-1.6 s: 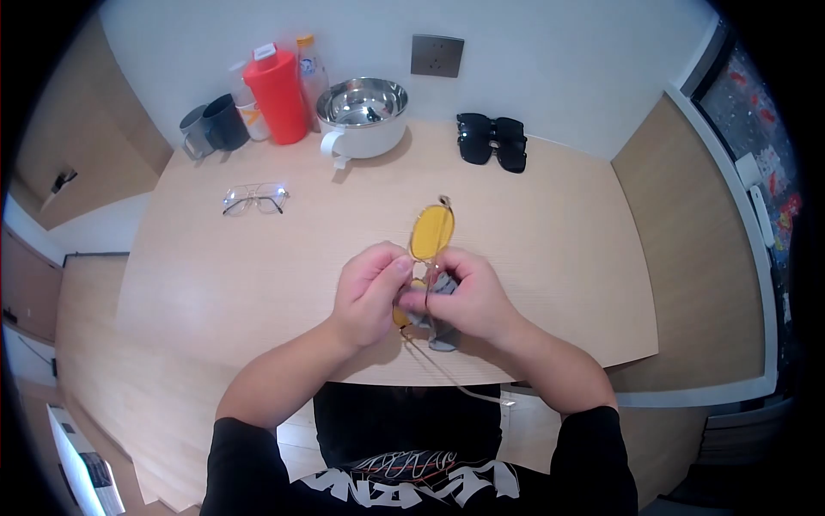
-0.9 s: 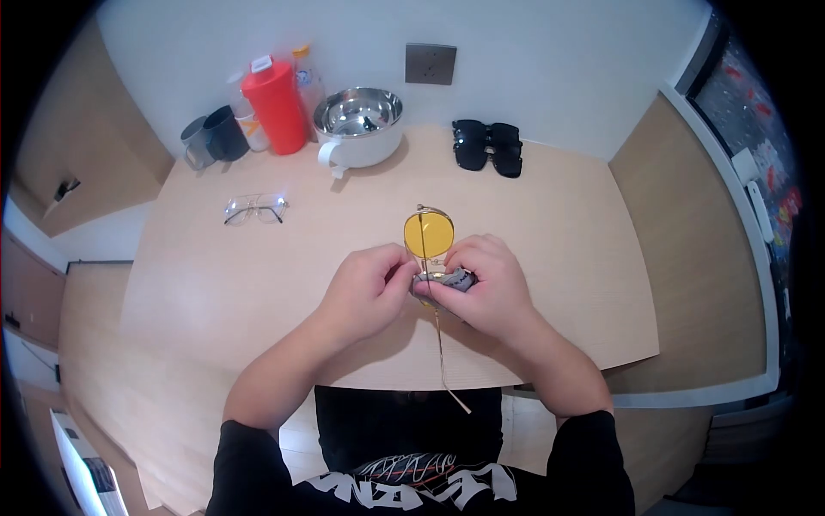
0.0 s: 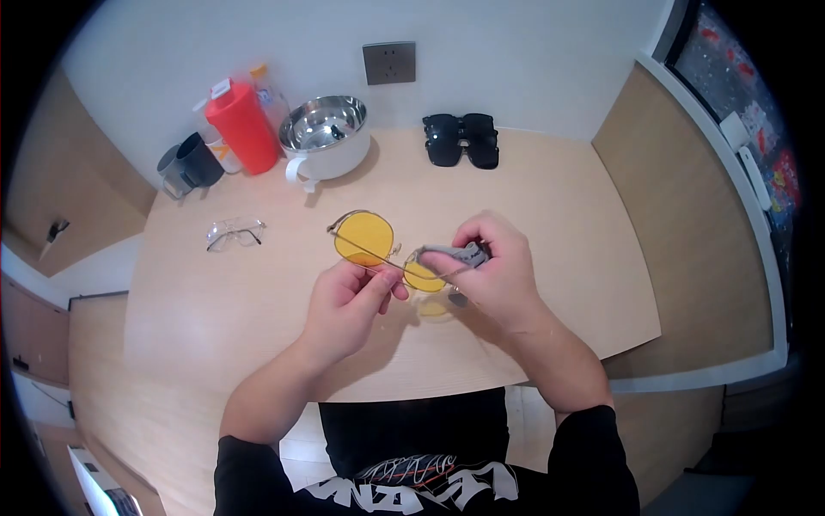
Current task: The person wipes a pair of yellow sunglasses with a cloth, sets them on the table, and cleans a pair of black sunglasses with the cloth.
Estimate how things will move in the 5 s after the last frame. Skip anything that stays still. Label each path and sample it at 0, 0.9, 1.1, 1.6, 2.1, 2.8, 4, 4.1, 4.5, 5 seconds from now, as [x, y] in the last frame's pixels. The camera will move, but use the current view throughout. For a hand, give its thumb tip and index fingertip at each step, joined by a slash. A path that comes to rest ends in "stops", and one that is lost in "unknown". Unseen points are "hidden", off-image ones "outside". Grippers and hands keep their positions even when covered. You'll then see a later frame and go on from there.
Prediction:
yellow-lens sunglasses with gold frame: [396, 258] [398, 259] [399, 261] [395, 252] [397, 258] [393, 262] [365, 251] [367, 253] [389, 266] [394, 272]
grey cleaning cloth: [462, 257] [422, 295] [445, 311] [414, 297] [420, 302] [420, 313] [452, 289] [447, 294] [420, 289] [416, 314]
left hand: [392, 272]/[399, 278] [386, 271]/[395, 271] [388, 274]/[395, 275] [385, 266]/[389, 273] [384, 270]/[390, 278] [379, 265]/[384, 276] [347, 257]/[359, 270] [348, 257]/[360, 271] [377, 268]/[385, 284] [382, 272]/[387, 285]
right hand: [426, 273]/[461, 253] [429, 262]/[419, 255] [431, 263]/[425, 258] [423, 267]/[417, 248] [418, 271]/[419, 257] [421, 286]/[413, 276] [438, 255]/[439, 244] [432, 268]/[432, 256] [401, 293]/[410, 288] [397, 316]/[411, 310]

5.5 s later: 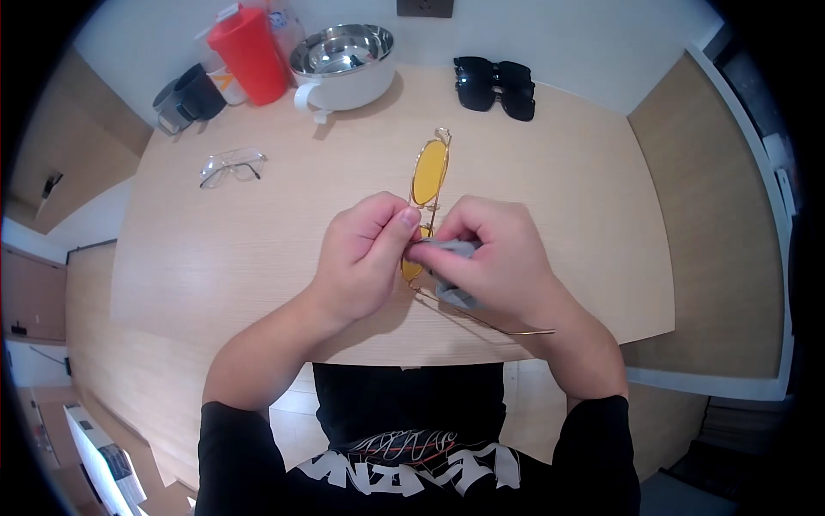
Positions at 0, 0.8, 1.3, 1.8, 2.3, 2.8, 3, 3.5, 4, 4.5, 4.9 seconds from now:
yellow-lens sunglasses with gold frame: [423, 215] [415, 202] [395, 183] [392, 176] [419, 207] [420, 223] [401, 235] [371, 217] [345, 237] [343, 243] [335, 248]
grey cleaning cloth: [452, 270] [459, 289] [462, 272] [476, 254] [526, 208] [474, 215] [451, 239] [501, 236] [475, 237] [475, 223] [508, 204]
left hand: [410, 215]/[416, 228] [397, 204]/[404, 217] [369, 196]/[380, 214] [366, 184]/[378, 205] [405, 198]/[408, 217] [397, 173]/[381, 146] [423, 159]/[427, 135] [320, 111]/[338, 108] [288, 151]/[304, 157] [303, 157]/[312, 167] [302, 156]/[313, 169]
right hand: [418, 262]/[441, 253] [419, 260]/[445, 255] [425, 222]/[446, 231] [451, 220]/[464, 212] [537, 147]/[536, 149] [466, 146]/[482, 156] [433, 163]/[459, 167] [495, 168]/[499, 162] [479, 236]/[477, 197] [487, 190]/[488, 183] [561, 163]/[559, 149]

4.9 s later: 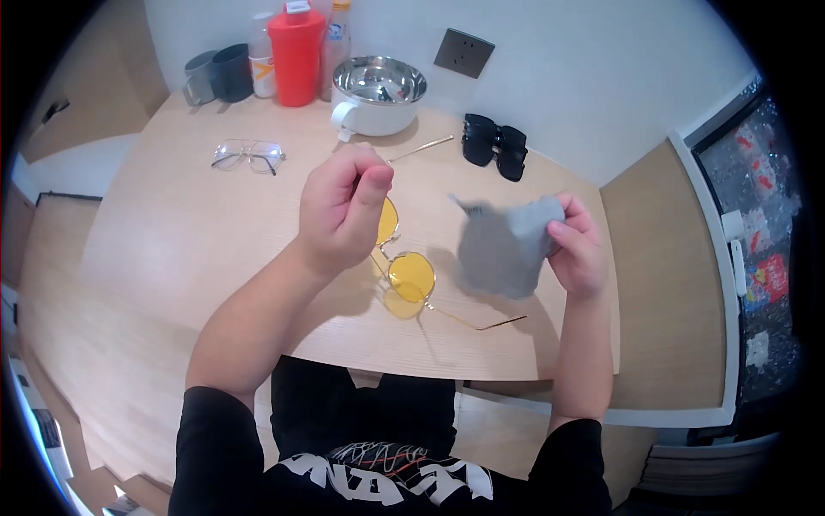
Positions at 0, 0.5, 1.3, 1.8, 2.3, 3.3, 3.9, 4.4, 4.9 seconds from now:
grey cleaning cloth: [505, 245] [425, 279] [416, 284] [413, 279] [424, 276] [430, 266] [407, 290] [412, 294] [409, 297]
left hand: [387, 172]/[382, 184] [375, 169]/[371, 182] [387, 180]/[382, 192] [359, 154]/[363, 167] [368, 164]/[376, 177] [367, 160]/[364, 174] [382, 172]/[380, 188] [381, 175]/[379, 189] [397, 185]/[386, 196]
right hand: [551, 221]/[551, 211] [406, 283]/[410, 233] [397, 286]/[402, 263] [400, 278]/[388, 263] [405, 268]/[394, 261] [416, 262]/[435, 241] [395, 284]/[418, 269] [405, 290]/[420, 273] [402, 284]/[418, 272]

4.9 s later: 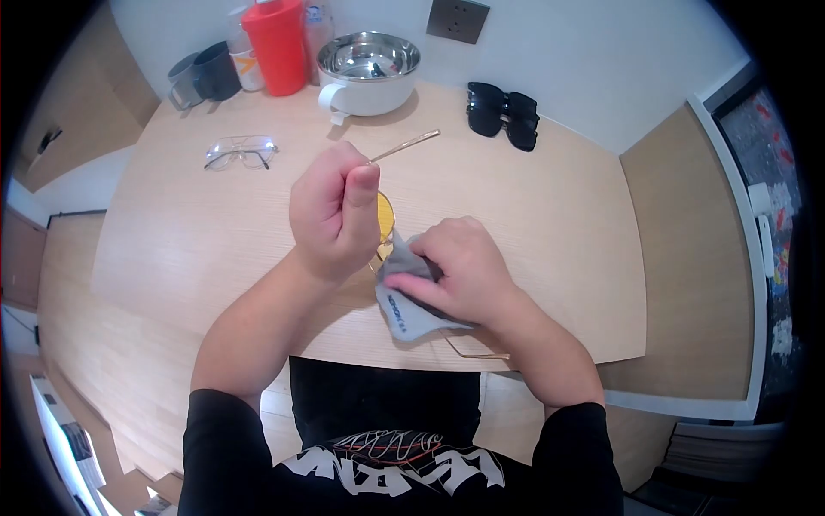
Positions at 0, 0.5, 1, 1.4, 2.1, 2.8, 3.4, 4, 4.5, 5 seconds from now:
yellow-lens sunglasses with gold frame: [383, 248] [388, 245] [385, 248] [377, 250] [368, 245] [373, 232] [360, 236] [365, 247] [366, 237] [387, 262]
grey cleaning cloth: [411, 290] [410, 295] [410, 292] [408, 290] [402, 290] [421, 260] [400, 261] [394, 269] [415, 217] [398, 270]
left hand: [376, 169]/[369, 182] [393, 179]/[380, 191] [390, 180]/[376, 190] [371, 165]/[363, 180] [350, 164]/[358, 167] [334, 156]/[343, 165] [331, 152]/[339, 174] [357, 163]/[354, 178] [346, 149]/[348, 169] [397, 182]/[388, 195]
right hand: [402, 277]/[420, 262] [398, 294]/[413, 264] [396, 298]/[413, 271] [396, 290]/[404, 273] [391, 293]/[383, 269] [429, 247]/[410, 232] [409, 260]/[388, 242] [406, 264]/[383, 252] [447, 184]/[410, 178] [388, 262]/[391, 222]

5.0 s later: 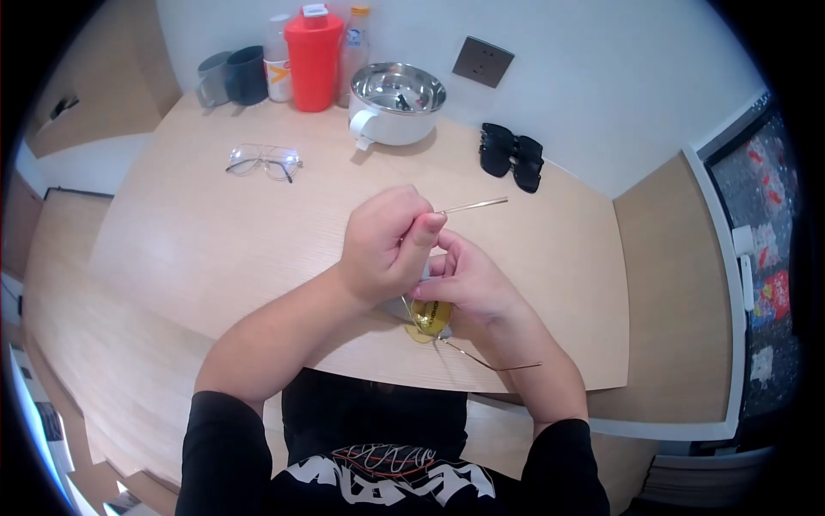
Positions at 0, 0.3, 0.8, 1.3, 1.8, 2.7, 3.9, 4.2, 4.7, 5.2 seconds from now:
yellow-lens sunglasses with gold frame: [423, 286] [426, 284] [434, 285] [427, 246] [403, 196] [462, 216] [469, 218] [473, 220] [478, 228] [466, 236]
grey cleaning cloth: [420, 294] [419, 287] [421, 284] [483, 226] [462, 234] [458, 263] [458, 272] [475, 256] [497, 237] [519, 225]
left hand: [440, 218]/[427, 227] [426, 205]/[418, 221] [447, 217]/[435, 226] [387, 150]/[395, 167] [387, 157]/[403, 159] [462, 240]/[470, 242] [466, 246]/[469, 251] [470, 260]/[474, 263] [457, 241]/[462, 242] [437, 219]/[452, 226]
right hand: [412, 286]/[416, 250] [431, 274]/[429, 248] [427, 279]/[438, 246] [525, 211]/[515, 200] [484, 225]/[478, 212] [461, 227]/[447, 227] [457, 233]/[448, 240] [482, 219]/[470, 223] [528, 209]/[519, 204] [541, 202]/[550, 202]

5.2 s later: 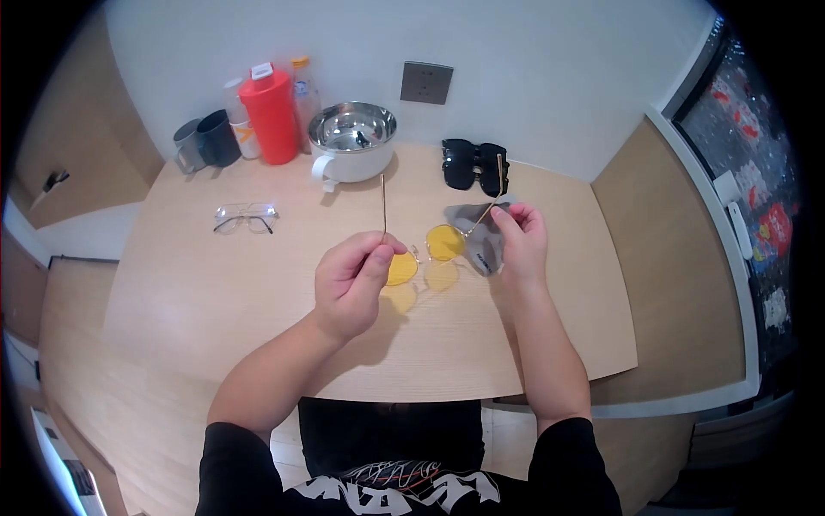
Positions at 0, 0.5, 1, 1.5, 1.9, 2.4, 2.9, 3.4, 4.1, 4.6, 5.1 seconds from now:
yellow-lens sunglasses with gold frame: [423, 255] [422, 256] [421, 252] [420, 244] [420, 248] [419, 251] [421, 259] [415, 266] [418, 273] [422, 274] [437, 253]
grey cleaning cloth: [478, 233] [458, 222] stops
left hand: [381, 247]/[399, 250] [375, 242]/[393, 244] [367, 242]/[381, 235] [380, 247]/[384, 236] [401, 258]/[412, 253] [404, 268]/[417, 261] [404, 264]/[410, 260] [401, 263]/[406, 261] [407, 268]/[417, 258] [406, 262]/[412, 248] [345, 206]/[378, 209]
right hand: [497, 206]/[508, 204] [469, 222]/[475, 228] [464, 225]/[474, 234] [469, 218]/[470, 235] [472, 218]/[467, 232] [469, 223]/[469, 237] [466, 225]/[468, 242] [450, 260]/[446, 252] [443, 272]/[437, 260] [443, 275]/[439, 267] [464, 250]/[454, 249]

